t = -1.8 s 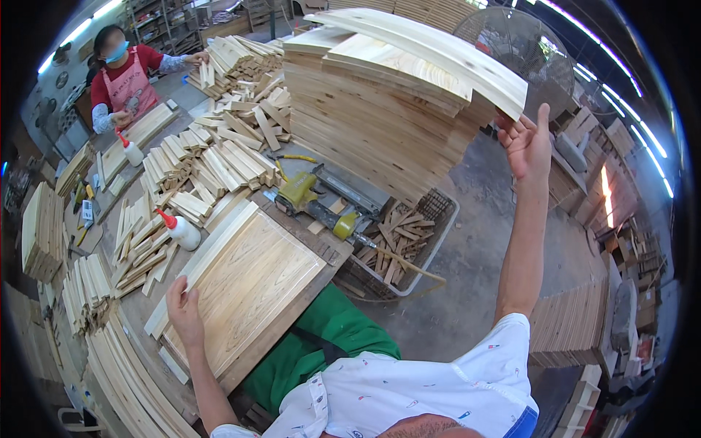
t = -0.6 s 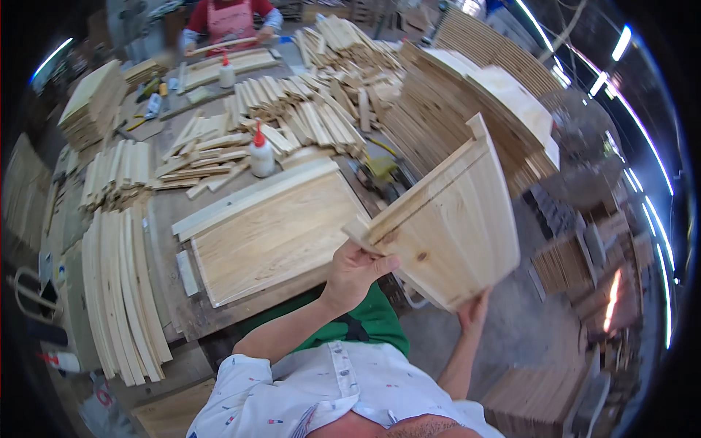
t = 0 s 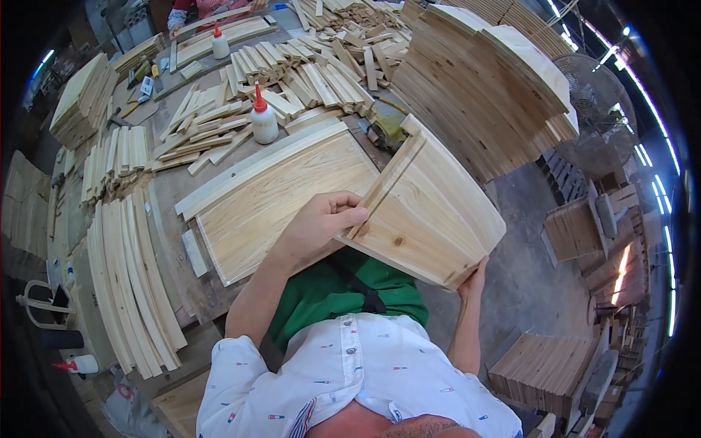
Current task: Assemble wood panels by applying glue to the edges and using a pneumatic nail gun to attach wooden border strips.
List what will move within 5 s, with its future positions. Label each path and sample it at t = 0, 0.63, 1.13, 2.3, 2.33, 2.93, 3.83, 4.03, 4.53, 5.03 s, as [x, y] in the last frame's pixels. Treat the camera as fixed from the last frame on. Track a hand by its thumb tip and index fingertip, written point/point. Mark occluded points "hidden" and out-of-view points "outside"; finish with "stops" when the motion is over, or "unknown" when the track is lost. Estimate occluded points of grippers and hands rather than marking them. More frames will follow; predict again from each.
knotty wood panel with border strip: [427, 214] [452, 268] [488, 299] [435, 230] [434, 231] [444, 221] stops
left hand: [368, 214]/[373, 211] [410, 230]/[413, 240] [459, 249]/[459, 253] [275, 295]/[274, 291] [277, 294]/[275, 290] [262, 258]/[263, 247] [130, 283]/[126, 279] [132, 285]/[123, 279] [130, 284]/[121, 277] [239, 208]/[235, 200]
right hand: [487, 257]/[472, 250] [492, 316]/[484, 311] [516, 354]/[509, 345] [449, 248]/[450, 249] [448, 249]/[449, 253] [485, 242]/[478, 246] [358, 209]/[354, 212] [355, 219]/[349, 221] [369, 206]/[363, 207] [370, 103]/[376, 103]

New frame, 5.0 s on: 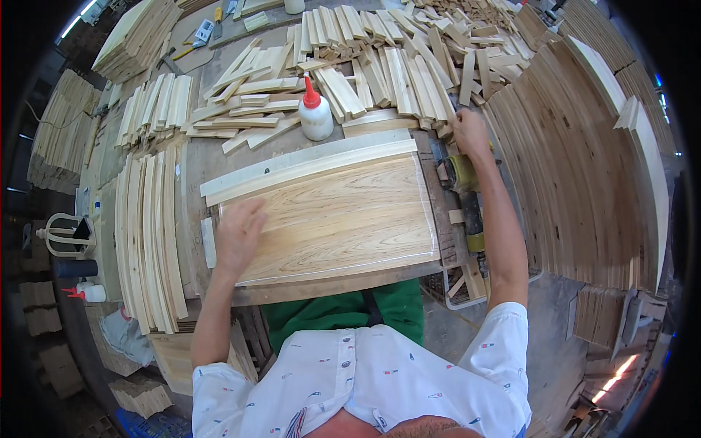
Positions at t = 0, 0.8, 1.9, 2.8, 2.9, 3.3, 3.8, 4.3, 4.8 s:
olive-green pneumatic nail gun: [466, 188] [466, 188] [466, 188] [466, 188] [464, 174] [491, 164] [449, 153] [463, 189] [481, 248]
short wooden border strip: hidden [406, 187] [401, 208] [420, 203] [420, 203] [420, 200] [421, 200] [422, 204] [428, 194]
left hand: [260, 215]/[259, 203] [401, 208]/[399, 195] [396, 205]/[394, 195] [427, 235]/[416, 197] [430, 247]/[421, 200] [428, 251]/[422, 200] [431, 248]/[416, 195] [432, 249]/[417, 196] [442, 253]/[424, 198]
right hand: [450, 118]/[458, 119] [416, 236]/[411, 228] [447, 242]/[451, 229] [455, 203]/[478, 178] [454, 200]/[478, 174] [487, 182]/[497, 173] [447, 163]/[455, 166] [464, 206]/[468, 206] [484, 260]/[488, 258]

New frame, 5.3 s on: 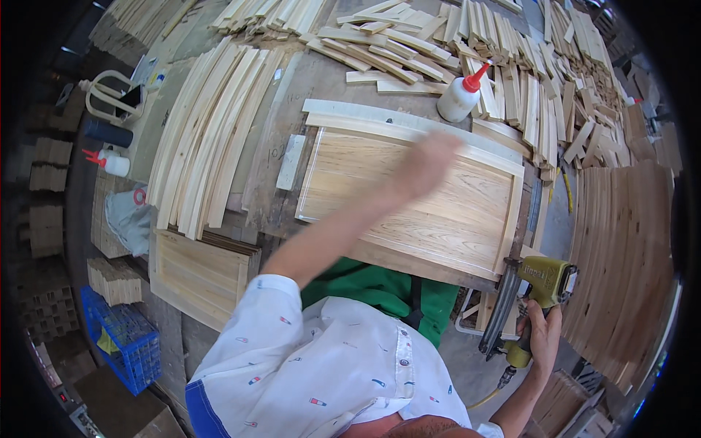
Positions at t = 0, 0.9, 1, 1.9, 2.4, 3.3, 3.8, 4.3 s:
short wooden border strip: [411, 88] [372, 96] [358, 108] [337, 148] [305, 174] [312, 168] stops
long wooden border strip: hidden hidden hidden hidden hidden [237, 140] [239, 126] [245, 123]
left hand: [451, 156]/[458, 146] [344, 106]/[341, 90] [327, 123]/[323, 107] [353, 139]/[332, 128] [317, 167]/[300, 154] [327, 157]/[315, 144] [249, 116]/[246, 112] [248, 125]/[242, 108]
right hand: [533, 300]/[535, 298] [528, 304]/[526, 304] [528, 303]/[528, 303] [530, 304]/[531, 300] [529, 308]/[529, 304] [528, 307]/[527, 303] [528, 303]/[529, 301] [523, 304]/[522, 305]

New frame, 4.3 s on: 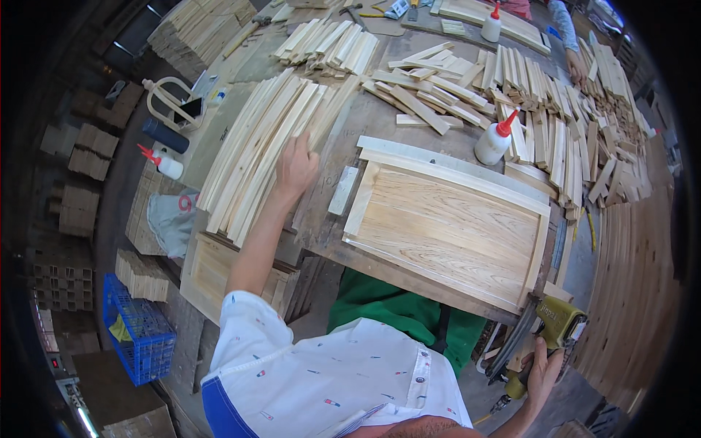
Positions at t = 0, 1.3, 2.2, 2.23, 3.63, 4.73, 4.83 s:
olive-green pneumatic nail gun: [554, 331] [552, 346] [551, 337] [554, 337] [573, 300] [559, 252] [519, 215]
long wooden border strip: [307, 148] [437, 276] [429, 279] [430, 278] [410, 272] [419, 266] [419, 266]
left hand: [309, 151]/[305, 135] [443, 287]/[462, 279] [443, 288]/[461, 281] [443, 288]/[462, 280] [432, 292]/[448, 259] [343, 248]/[359, 220] [344, 249]/[360, 221]
right hand: [543, 338]/[542, 340] [542, 358]/[541, 362] [540, 350]/[545, 352] [543, 349]/[546, 351] [575, 305]/[565, 314] [552, 267]/[553, 270] [514, 238]/[519, 238]

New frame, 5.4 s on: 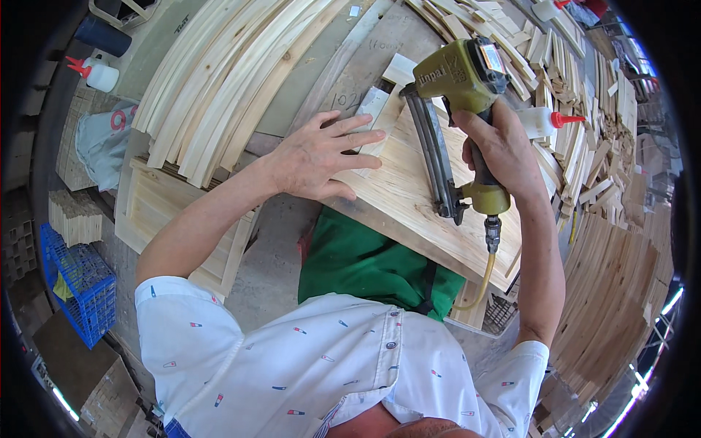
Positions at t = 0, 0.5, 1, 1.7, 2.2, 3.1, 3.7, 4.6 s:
wavy-grained wood panel: [444, 181] [444, 181] [444, 181] [444, 181] [444, 181] [444, 181] [444, 181] [463, 173]
olive-green pneumatic nail gun: [466, 90] [440, 168] [425, 189] [478, 252] [513, 300] [559, 292] [560, 249] [566, 248]
short wooden border strip: [533, 219] [533, 219] [533, 219] [533, 219] [533, 219] [533, 219] [533, 219] [541, 249]
long wooden border strip: [411, 218] [411, 218] [411, 218] [411, 218] [411, 218] [411, 218] [411, 218] [431, 205]
left hand: [348, 199]/[374, 164] [351, 193]/[381, 132] [352, 193]/[384, 134] [346, 191]/[379, 132] [336, 185]/[345, 156] [323, 180]/[333, 155] [322, 184]/[330, 157] [465, 244]/[459, 226]
right hand: [459, 115]/[466, 124] [432, 204]/[441, 196] [418, 229]/[428, 213] [465, 278]/[471, 271] [500, 315]/[502, 314] [546, 305]/[548, 300] [548, 257]/[565, 256] [535, 248]/[550, 237]

